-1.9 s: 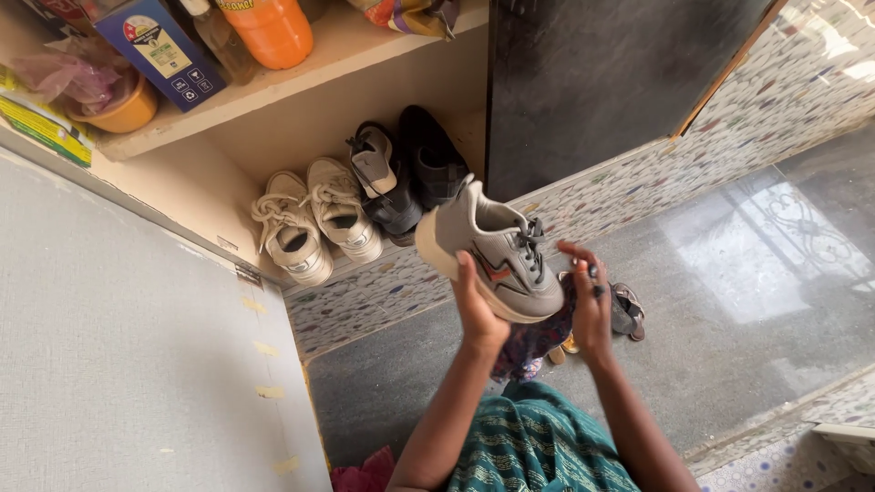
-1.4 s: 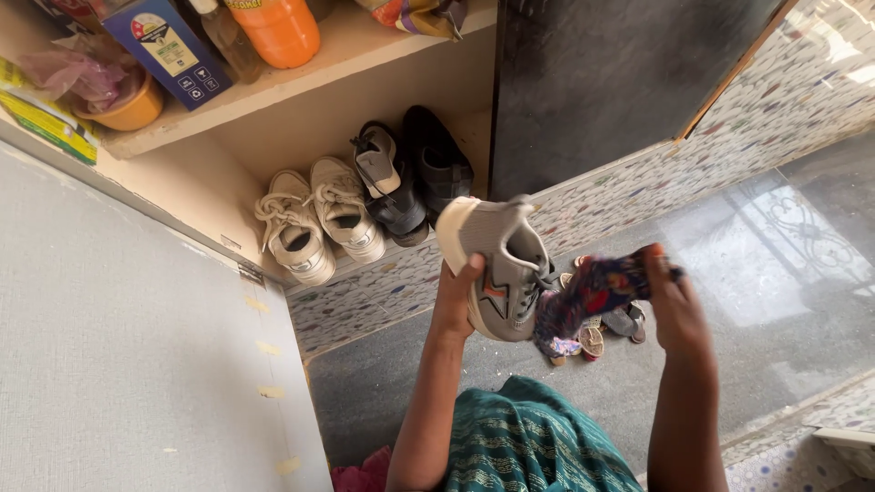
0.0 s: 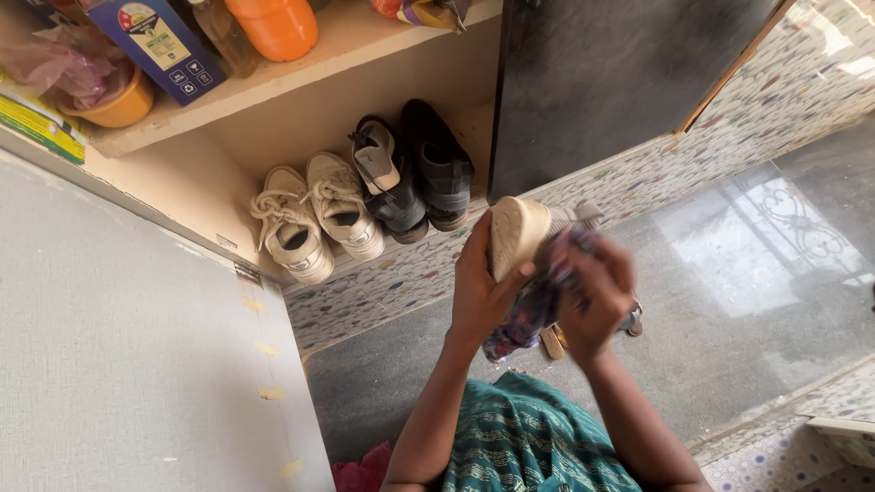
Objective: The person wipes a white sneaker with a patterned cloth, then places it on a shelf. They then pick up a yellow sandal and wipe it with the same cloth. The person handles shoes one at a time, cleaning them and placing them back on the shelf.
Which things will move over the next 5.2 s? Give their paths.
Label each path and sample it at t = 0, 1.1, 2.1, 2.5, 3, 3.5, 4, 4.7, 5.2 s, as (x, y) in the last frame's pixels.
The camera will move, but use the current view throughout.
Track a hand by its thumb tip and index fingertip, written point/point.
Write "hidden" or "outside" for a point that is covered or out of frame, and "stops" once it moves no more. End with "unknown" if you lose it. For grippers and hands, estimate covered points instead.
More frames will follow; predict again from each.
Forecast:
grey sneaker with dark laces: (528, 239) (496, 250) (505, 283) (499, 276) (477, 253) (469, 249) (501, 271) (518, 278) (531, 257)
patterned cloth: (540, 298) (502, 328) (553, 272) (554, 313) (512, 311) (541, 307) (545, 340) (555, 318) (544, 319)
left hand: (534, 265)/(493, 209) (467, 227)/(476, 210) (467, 230)/(517, 238) (455, 227)/(502, 228) (424, 224)/(468, 207) (409, 223)/(454, 205) (458, 226)/(499, 230) (537, 291)/(509, 235) (525, 270)/(533, 254)
right hand: (570, 256)/(566, 246) (539, 289)/(516, 283) (569, 253)/(550, 246) (601, 270)/(593, 260) (543, 298)/(525, 289) (571, 295)/(553, 309) (531, 274)/(535, 273) (555, 253)/(547, 256) (541, 262)/(548, 277)

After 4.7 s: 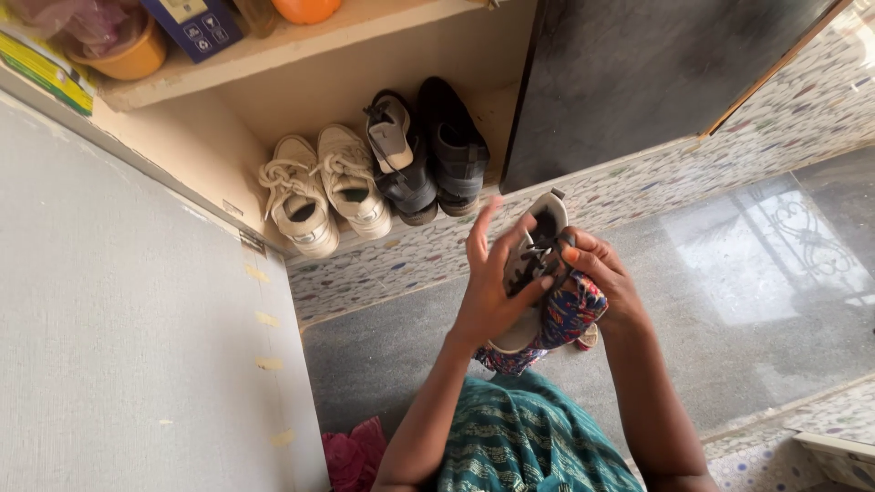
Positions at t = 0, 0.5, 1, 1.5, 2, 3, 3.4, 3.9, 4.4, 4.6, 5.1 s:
grey sneaker with dark laces: (530, 271) (546, 251) (529, 281) (533, 251) (551, 289) (529, 303) (521, 275) (515, 303) (523, 307) (524, 284) (515, 291)
patterned cloth: (563, 314) (553, 314) (569, 315) (581, 328) (583, 328) (562, 330) (538, 328) (543, 323) (548, 320) (554, 333) (570, 325)
left hand: (549, 286)/(525, 227) (539, 264)/(550, 248) (505, 242)/(515, 249) (437, 217)/(447, 218) (538, 289)/(535, 278) (552, 259)/(549, 277) (541, 251)/(534, 259) (544, 259)/(534, 275) (536, 259)/(526, 278) (529, 250)/(522, 267) (506, 249)/(504, 258)
right hand: (569, 249)/(560, 251) (555, 256)/(560, 272) (592, 252)/(591, 277) (652, 248)/(645, 273) (632, 244)/(624, 272) (561, 241)/(552, 224) (535, 270)/(541, 234) (538, 272)/(533, 268) (534, 276)/(538, 267) (561, 257)/(556, 249) (623, 249)/(616, 257)

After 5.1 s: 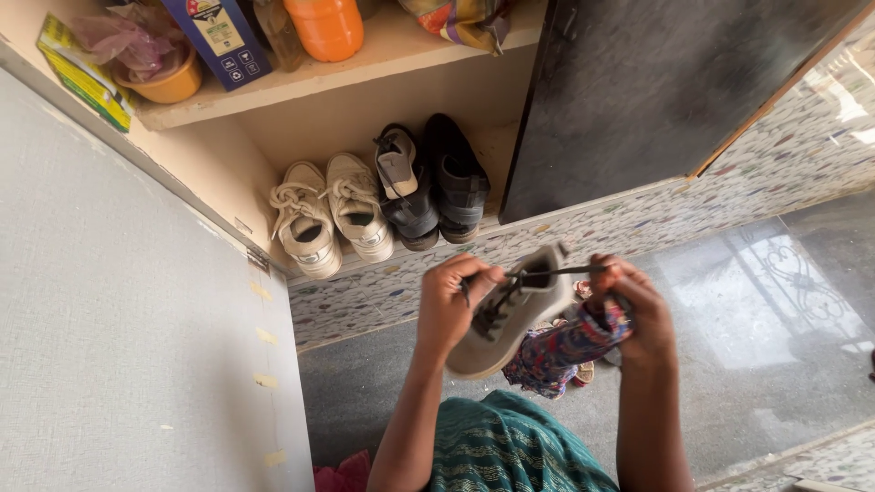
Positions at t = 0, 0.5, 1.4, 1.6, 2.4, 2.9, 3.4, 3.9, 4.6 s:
grey sneaker with dark laces: (510, 312) (491, 290) (520, 321) (518, 313) (506, 298) (520, 304) (514, 249) (564, 279) (530, 255)
patterned cloth: (563, 347) (541, 361) (549, 353) (547, 360) (539, 342) (533, 339) (541, 337) (509, 320) (460, 294)
left hand: (502, 270)/(500, 280) (531, 275)/(535, 287) (527, 262)/(515, 293) (528, 261)/(519, 293) (521, 256)/(521, 275) (528, 290)/(530, 255) (508, 286)/(493, 236) (544, 317)/(539, 253) (536, 283)/(468, 212)
right hand: (614, 274)/(608, 281) (554, 298)/(547, 296) (541, 290)/(541, 290) (537, 297)/(545, 299) (532, 286)/(526, 285) (544, 272)/(536, 269) (594, 254)/(585, 248) (605, 227)/(566, 221) (567, 306)/(575, 295)

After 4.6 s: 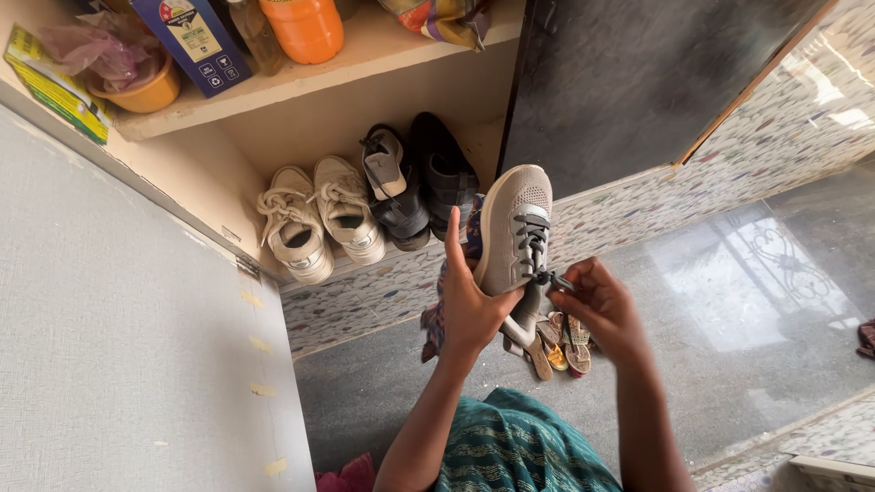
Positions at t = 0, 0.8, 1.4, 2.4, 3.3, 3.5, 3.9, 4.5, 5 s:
grey sneaker with dark laces: (517, 251) (526, 264) (532, 270) (508, 253) (472, 155) (453, 141) (443, 134) (433, 127) (431, 139)
grey sneaker with dark laces: (383, 164) (383, 164) (383, 164) (383, 164) (383, 164) (383, 164) (372, 131) (357, 132) (366, 145)
patterned cloth: (448, 294) (490, 230) (493, 247) (493, 321) (464, 289) (436, 294) (380, 241) (394, 240) (400, 246)
left hand: (524, 280)/(452, 212) (531, 294)/(502, 230) (524, 295)/(507, 235) (513, 262)/(468, 241) (448, 241)/(450, 237) (424, 204)/(418, 209) (404, 165)/(364, 142) (381, 168)/(364, 158) (394, 193)/(376, 183)
right hand: (556, 301)/(563, 290) (551, 271)/(548, 266) (540, 312)/(549, 304) (511, 310)/(544, 247) (466, 179)/(497, 152) (447, 166)/(478, 146) (433, 154)/(469, 132) (425, 154)/(451, 136) (432, 165)/(449, 147)

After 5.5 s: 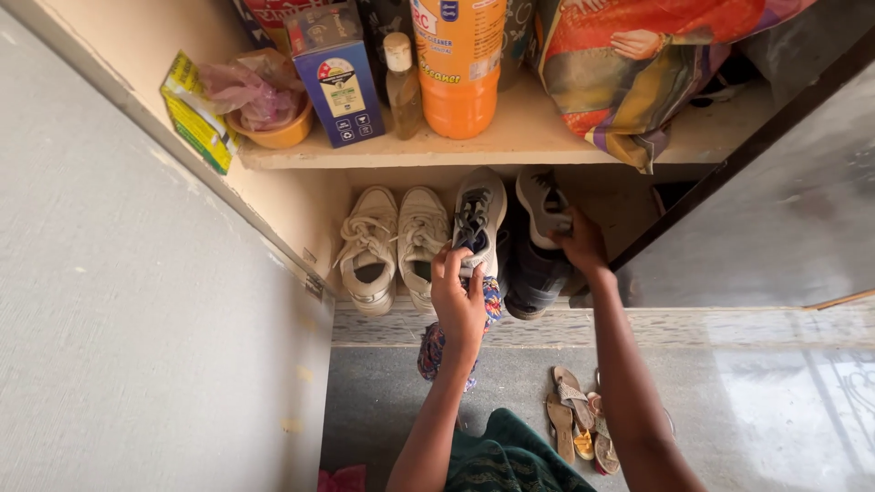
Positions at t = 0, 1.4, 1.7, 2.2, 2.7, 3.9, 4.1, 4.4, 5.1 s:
grey sneaker with dark laces: (477, 223) (563, 277) (570, 302) (578, 330) (614, 338) (677, 405) (691, 408) (707, 483) (710, 453)
patterned cloth: (454, 332) (532, 388) (543, 419) (548, 433) (578, 442) (594, 487) (594, 489) outside (641, 486)
left hand: (483, 265)/(468, 250) (573, 332)/(538, 290) (576, 347)/(540, 311) (575, 365)/(554, 343) (609, 389)/(585, 357) (655, 437)/(625, 407) (676, 453)/(626, 383) (712, 454)/(707, 419) (634, 401)/(637, 402)
right hand: (547, 232)/(562, 213) (581, 316)/(601, 261) (594, 352)/(588, 341) (627, 365)/(623, 363) outside (703, 419)/(705, 400) (701, 420)/(696, 403) (702, 428)/(698, 411) (838, 436)/(833, 433)

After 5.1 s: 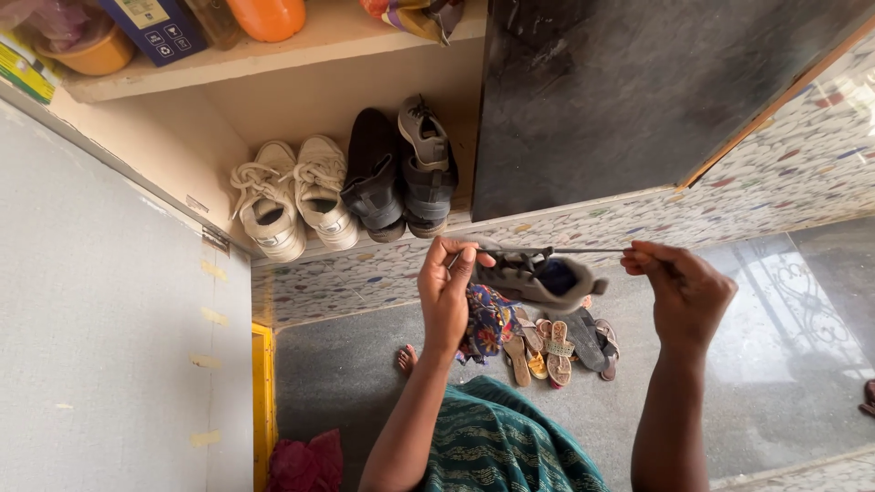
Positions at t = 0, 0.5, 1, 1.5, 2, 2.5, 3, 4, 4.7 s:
grey sneaker with dark laces: (533, 277) (553, 323) (527, 285) (523, 279) (520, 282) (504, 265) (518, 316) (506, 273) (538, 292)
patterned cloth: (485, 321) (492, 349) (503, 336) (512, 339) (498, 335) (503, 337) (506, 346) (480, 336) (485, 321)
left hand: (470, 250)/(476, 252) (537, 281)/(533, 285) (529, 272)/(525, 279) (534, 272)/(530, 277) (515, 264)/(519, 268) (522, 267)/(522, 274) (516, 271)/(511, 282) (502, 266)/(503, 273) (479, 263)/(487, 273)
right hand: (643, 247)/(639, 246) (547, 270)/(546, 267) (537, 292)/(537, 276) (535, 308)/(534, 299) (575, 263)/(566, 262) (557, 249)/(560, 244) (530, 294)/(522, 286) (547, 290)/(542, 261) (556, 255)/(553, 248)

